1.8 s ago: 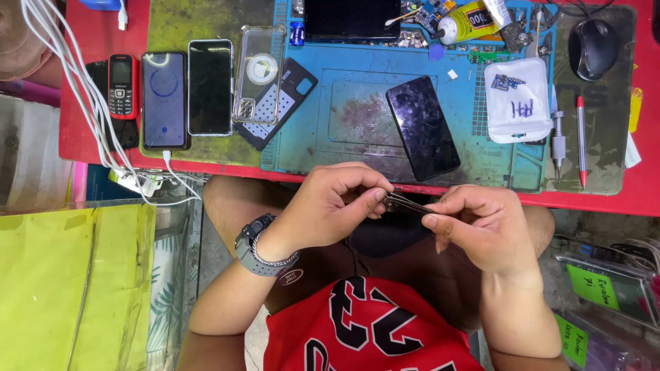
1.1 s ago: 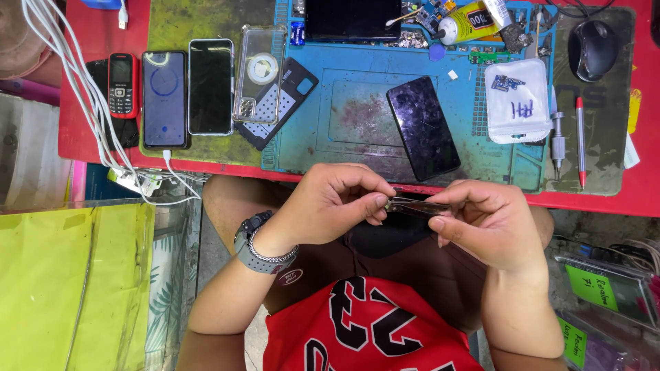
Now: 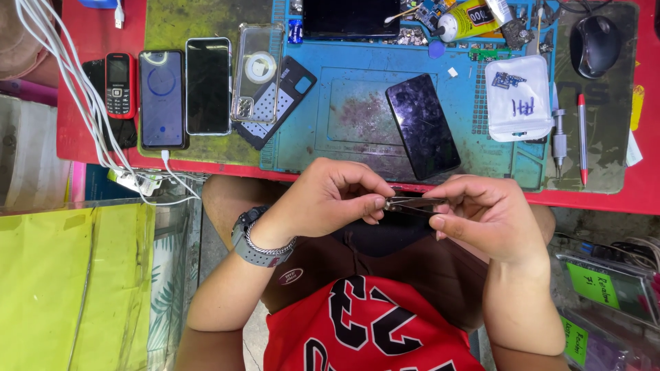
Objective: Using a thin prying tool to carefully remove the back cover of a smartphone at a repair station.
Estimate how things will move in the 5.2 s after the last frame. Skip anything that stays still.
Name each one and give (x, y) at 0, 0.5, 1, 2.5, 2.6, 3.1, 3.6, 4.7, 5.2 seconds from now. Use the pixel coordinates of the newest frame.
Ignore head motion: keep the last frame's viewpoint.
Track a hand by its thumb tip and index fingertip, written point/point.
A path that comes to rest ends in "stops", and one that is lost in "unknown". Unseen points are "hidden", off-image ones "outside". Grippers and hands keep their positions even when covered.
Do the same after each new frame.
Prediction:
metal nail clipper: (411, 204) (410, 209) (404, 210) (402, 210) (402, 210) (397, 217) (402, 204) (251, 110) hidden
left hand: (384, 203)/(392, 197) (383, 207)/(392, 205) (377, 206)/(390, 202) (376, 211)/(386, 202) (376, 211)/(386, 204) (374, 217)/(388, 210) (379, 201)/(386, 194) (239, 74)/(253, 91) outside
right hand: (432, 223)/(429, 196) (430, 221)/(427, 204) (424, 221)/(427, 215) (420, 223)/(417, 203) (420, 223)/(417, 206) (417, 223)/(419, 215) (422, 214)/(416, 199) (448, 152)/(458, 128) (482, 135)/(484, 126)

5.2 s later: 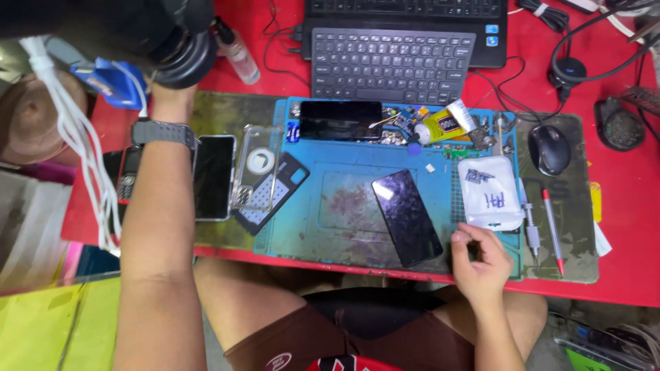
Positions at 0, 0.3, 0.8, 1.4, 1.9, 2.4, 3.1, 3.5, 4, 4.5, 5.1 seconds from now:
black smartphone: (406, 217) (406, 217) (406, 217) (407, 219) (397, 254) (387, 264) (384, 236) (384, 174) (401, 121) (409, 47) (402, 46)
SIM ejector pin on a chain: hidden hidden hidden hidden hidden hidden hidden outside (344, 3) outside outside
left hand: (217, 65)/(223, 72) (232, 43)/(235, 56) (225, 45)/(221, 64) (230, 114)/(213, 139) (372, 260)/(364, 212) (356, 270)/(357, 229) (366, 232)/(363, 201) outside (355, 2)/(357, 10) outside/(369, 3) outside/(352, 3)
right hand: (459, 234)/(461, 226) (460, 232)/(460, 225) (457, 228)/(460, 221) (397, 256)/(436, 216) (392, 319)/(400, 255) (380, 329)/(394, 259) (384, 293)/(386, 240) (383, 221)/(383, 197) (395, 179)/(399, 149) (388, 143)/(400, 93) (364, 140)/(390, 101)

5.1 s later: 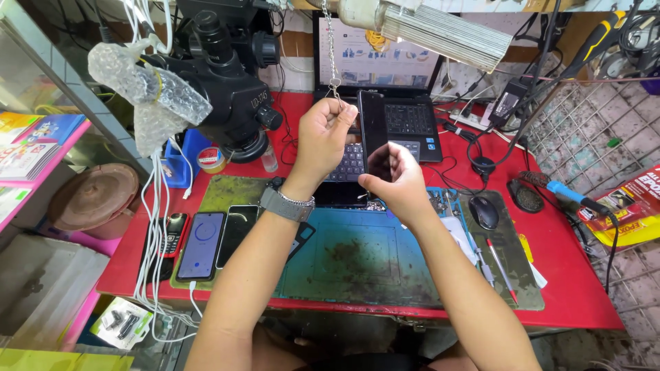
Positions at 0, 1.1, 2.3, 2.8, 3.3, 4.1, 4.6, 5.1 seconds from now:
black smartphone: (374, 137) (383, 167) (381, 244) (388, 248) stops
small black SIM tray: hidden hidden (326, 248) (318, 255) (309, 262) stops
left hand: (352, 106)/(352, 115) (352, 141)/(353, 138) (321, 245)/(319, 244) (331, 254)/(333, 249) (371, 236)/(371, 219) (378, 234)/(376, 217) stops
right hand: (359, 176)/(371, 158) (371, 206)/(405, 163) (377, 276)/(398, 238) (386, 284)/(401, 244) stops

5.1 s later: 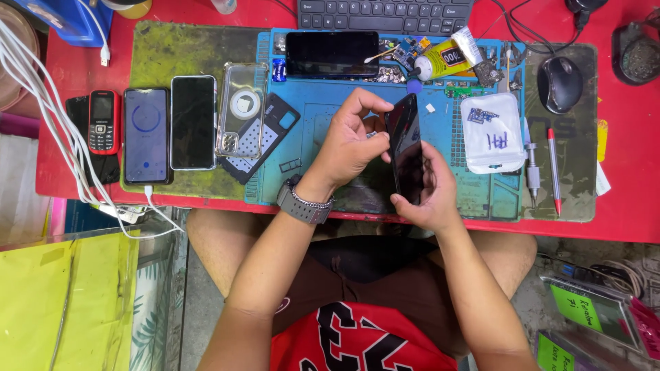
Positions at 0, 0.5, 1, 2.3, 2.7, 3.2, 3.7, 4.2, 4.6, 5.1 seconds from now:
black smartphone: (405, 150) (385, 155) (376, 149) (351, 150) (352, 149) (356, 149) (359, 149) (362, 150) (360, 153) (342, 146)
left hand: (388, 136)/(390, 107) (368, 140)/(363, 115) (375, 182)/(373, 147) (370, 148)/(346, 137) (372, 148)/(346, 136) (380, 153)/(352, 134) (384, 157)/(355, 137) (383, 157)/(355, 137) (376, 160)/(355, 142) (346, 142)/(344, 113)
right hand: (393, 197)/(420, 145) (386, 201)/(407, 143) (398, 151)/(403, 124) (375, 194)/(380, 188) (374, 193)/(378, 188) (374, 197)/(378, 193) (373, 196)/(378, 193) (374, 196)/(382, 192) (388, 173)/(391, 169) (406, 87)/(415, 84)

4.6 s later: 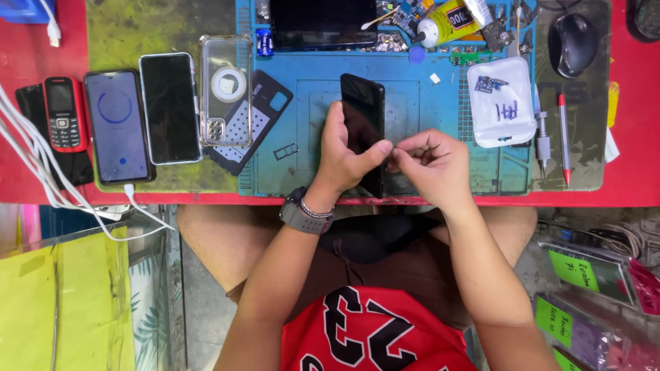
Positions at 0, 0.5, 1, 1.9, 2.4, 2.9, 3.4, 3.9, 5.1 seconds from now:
black smartphone: (364, 132) (345, 126) (345, 125) (351, 128) (355, 127) (359, 128) (372, 139) (377, 142) (414, 183)
round blue plastic pry pick: (417, 54) (417, 50) (405, 143) (426, 104) stops
left hand: (384, 140)/(359, 121) (350, 121)/(345, 88) (357, 124)/(339, 92) (374, 127)/(343, 90) (380, 131)/(350, 95) (385, 136)/(355, 97) (392, 148)/(372, 105) (400, 173)/(378, 101) (448, 219)/(442, 175)
right hand: (395, 152)/(398, 148) (408, 54)/(418, 50) (400, 146)/(397, 142) (383, 169)/(382, 162) (383, 171)/(385, 165) (383, 168)/(390, 163) (397, 143)/(402, 134) (408, 168)/(415, 164) (440, 204)/(450, 200)

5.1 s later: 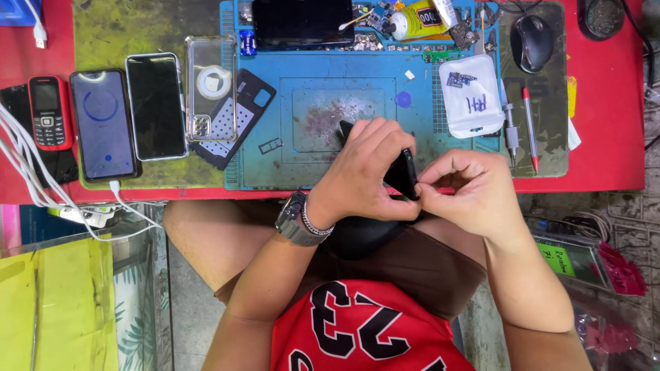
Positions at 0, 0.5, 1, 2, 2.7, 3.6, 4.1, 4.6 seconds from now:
black smartphone: (392, 167) (401, 175) (400, 174) (387, 168) (395, 169) (389, 177) (375, 163) (355, 145)
left hand: (424, 197)/(415, 155) (424, 203)/(426, 160) (424, 202)/(423, 159) (415, 211)/(427, 170) (418, 196)/(422, 159) (412, 204)/(417, 175) (409, 204)/(412, 175) (399, 178)/(394, 165)
right hand: (417, 187)/(426, 183) (423, 195)/(444, 191) (420, 190)/(455, 196) (437, 172)/(453, 172) (425, 192)/(434, 188) (419, 192)/(427, 192) (419, 187)/(420, 175) (402, 171)/(403, 173)

